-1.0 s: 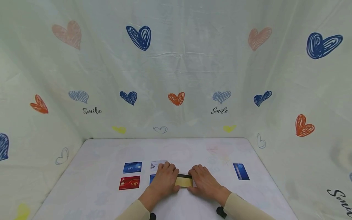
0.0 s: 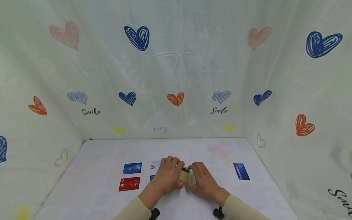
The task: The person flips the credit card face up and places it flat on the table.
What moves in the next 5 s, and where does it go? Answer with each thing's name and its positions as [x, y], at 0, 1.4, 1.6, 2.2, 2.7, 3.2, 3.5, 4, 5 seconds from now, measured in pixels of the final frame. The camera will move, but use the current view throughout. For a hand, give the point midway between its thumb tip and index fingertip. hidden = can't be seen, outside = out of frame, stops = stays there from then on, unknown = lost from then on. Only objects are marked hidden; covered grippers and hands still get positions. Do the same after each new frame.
left hand: [183, 175] [179, 177] [179, 179] [179, 178] [179, 180] [180, 179] [180, 180] [180, 180] [186, 192]
right hand: [186, 177] [186, 176] [186, 178] [190, 179] [191, 178] [191, 179] [192, 179] [192, 179] [190, 188]

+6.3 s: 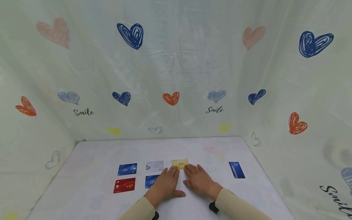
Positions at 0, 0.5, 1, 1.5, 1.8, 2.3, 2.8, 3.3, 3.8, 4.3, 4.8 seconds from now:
blue VIP card: [237, 170] [237, 170] [237, 170] [237, 170] [236, 169] [227, 169] [206, 175] [191, 184] [184, 184] stops

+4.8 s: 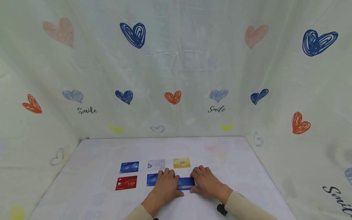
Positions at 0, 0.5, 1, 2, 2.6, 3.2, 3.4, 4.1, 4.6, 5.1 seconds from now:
left hand: [180, 188] [180, 189] [179, 188] [178, 181] [179, 178] [182, 179] [182, 179] [184, 177] [186, 179] [180, 180]
right hand: [189, 186] [189, 187] [189, 187] [187, 182] [187, 181] [185, 182] stops

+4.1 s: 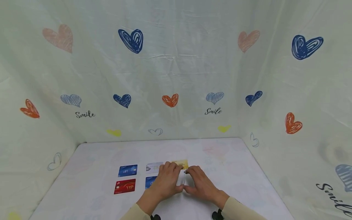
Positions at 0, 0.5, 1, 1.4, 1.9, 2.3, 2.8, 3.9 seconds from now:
left hand: [183, 179] [184, 180] [179, 182] [177, 182] [179, 185] [177, 186] [177, 187] [182, 203]
right hand: [182, 182] [181, 182] [183, 181] [182, 182] [188, 184] [190, 185] [189, 185] [188, 195]

